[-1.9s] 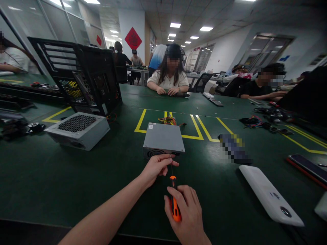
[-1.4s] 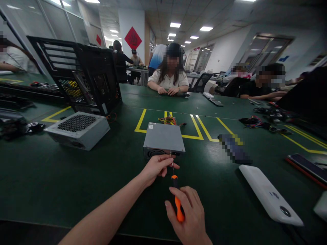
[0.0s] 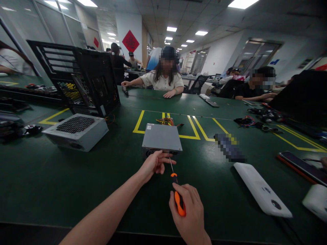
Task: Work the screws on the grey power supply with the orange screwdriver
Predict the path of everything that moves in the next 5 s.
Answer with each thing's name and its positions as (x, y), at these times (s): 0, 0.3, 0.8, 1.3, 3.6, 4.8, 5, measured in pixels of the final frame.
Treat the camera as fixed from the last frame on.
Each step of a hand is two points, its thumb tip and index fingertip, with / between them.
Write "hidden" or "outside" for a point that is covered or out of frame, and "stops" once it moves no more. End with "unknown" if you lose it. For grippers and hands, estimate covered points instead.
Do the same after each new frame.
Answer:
orange and black screwdriver: (176, 189) (177, 189) (177, 188) (190, 193) (185, 205) (192, 191) (192, 190)
left hand: (162, 151)/(172, 157) (162, 150)/(172, 156) (163, 152)/(173, 156) (168, 172)/(170, 171) (168, 158)/(166, 163) (173, 163)/(176, 160) (173, 164)/(176, 161)
right hand: (174, 194)/(173, 186) (174, 194)/(176, 183) (174, 195)/(176, 183) (189, 200)/(190, 190) (188, 210)/(185, 204) (190, 196)/(191, 187) (190, 196)/(191, 187)

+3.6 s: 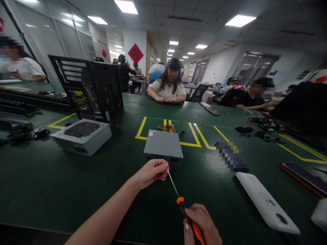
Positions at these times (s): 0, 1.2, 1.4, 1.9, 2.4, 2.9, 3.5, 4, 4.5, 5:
orange and black screwdriver: (186, 214) (193, 200) (193, 199) (193, 199) (192, 197) stops
left hand: (169, 165)/(167, 170) (174, 170)/(177, 167) (175, 171)/(178, 168) (175, 172)/(176, 161) (175, 175)/(176, 161) (177, 177)/(178, 161) (178, 178)/(177, 161) (173, 176)/(174, 162) (172, 174)/(173, 161) (175, 175)/(176, 164)
right hand: (189, 219)/(186, 212) (191, 205)/(192, 195) (191, 205)/(192, 195) (191, 204)/(192, 195) (187, 203)/(189, 192) (187, 204)/(186, 197) (193, 202)/(194, 191) (193, 204)/(192, 192) (190, 203)/(192, 190) (190, 202)/(191, 192)

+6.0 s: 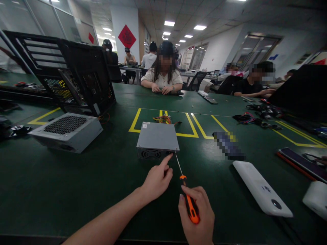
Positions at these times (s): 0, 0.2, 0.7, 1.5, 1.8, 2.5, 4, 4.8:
left hand: (171, 169)/(173, 155) (170, 167)/(175, 160) (166, 161)/(173, 156) (168, 164)/(173, 154) (167, 164)/(173, 155) (164, 165)/(173, 155) (166, 169)/(176, 156) (166, 166)/(173, 157)
right hand: (182, 197)/(182, 190) (188, 196)/(189, 183) (186, 196)/(188, 187) (186, 196)/(188, 189) (189, 195)/(189, 184) (186, 196)/(185, 186) (184, 196)/(184, 190) (185, 199)/(185, 194)

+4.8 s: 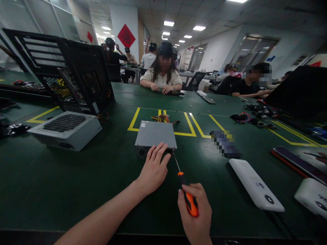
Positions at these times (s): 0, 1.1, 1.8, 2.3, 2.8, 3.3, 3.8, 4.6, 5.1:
left hand: (165, 164)/(171, 155) (159, 156)/(164, 144) stops
right hand: (182, 194)/(182, 190) (180, 193)/(182, 185) (192, 189)/(192, 180) (194, 186)/(194, 175) (190, 186)/(192, 177) (187, 186)/(190, 178) (186, 186)/(190, 180) (187, 186)/(191, 181) (188, 184)/(191, 183)

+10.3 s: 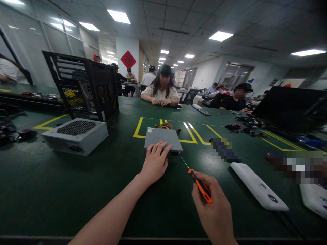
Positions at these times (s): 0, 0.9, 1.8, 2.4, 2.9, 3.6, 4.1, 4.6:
orange and black screwdriver: (198, 182) (197, 182) (198, 183) (195, 185) (199, 188) (196, 192) (196, 197) (198, 199)
left hand: (166, 158)/(172, 146) (166, 159)/(172, 146) (166, 159)/(172, 146) (166, 159)/(172, 147) (166, 159)/(172, 146) (173, 155)/(175, 159) (173, 156)/(173, 156) (173, 157)/(174, 158)
right hand: (196, 185)/(197, 176) (194, 185)/(194, 175) (194, 186)/(194, 182) (191, 186)/(191, 180) (196, 191)/(196, 183) (196, 195)/(194, 187) (197, 200)/(194, 191) (199, 203)/(196, 194)

